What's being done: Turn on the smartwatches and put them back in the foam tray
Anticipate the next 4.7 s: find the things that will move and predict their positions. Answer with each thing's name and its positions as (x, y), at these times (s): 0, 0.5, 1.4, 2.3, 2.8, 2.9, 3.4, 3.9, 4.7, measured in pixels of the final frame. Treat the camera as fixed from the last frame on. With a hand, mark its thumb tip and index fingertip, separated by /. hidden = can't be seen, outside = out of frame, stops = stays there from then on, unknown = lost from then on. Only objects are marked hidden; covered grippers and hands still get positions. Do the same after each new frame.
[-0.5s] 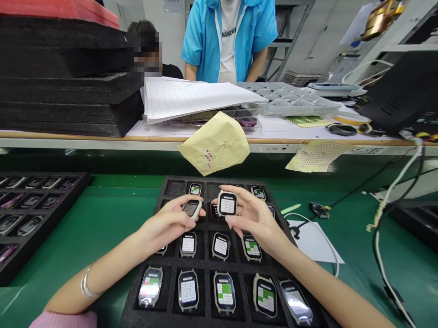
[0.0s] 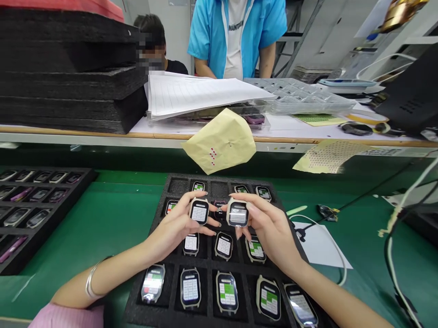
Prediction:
silver smartwatch: (199, 211) (195, 214) (198, 270) hidden hidden hidden (186, 206) (196, 216) (195, 215)
silver smartwatch: (237, 213) (238, 217) hidden hidden hidden hidden (225, 217) (231, 219) (231, 220)
left hand: (201, 219)/(208, 194) (200, 211)/(203, 201) (196, 265)/(212, 246) unknown
right hand: (244, 203)/(231, 197) (244, 212)/(233, 199) unknown

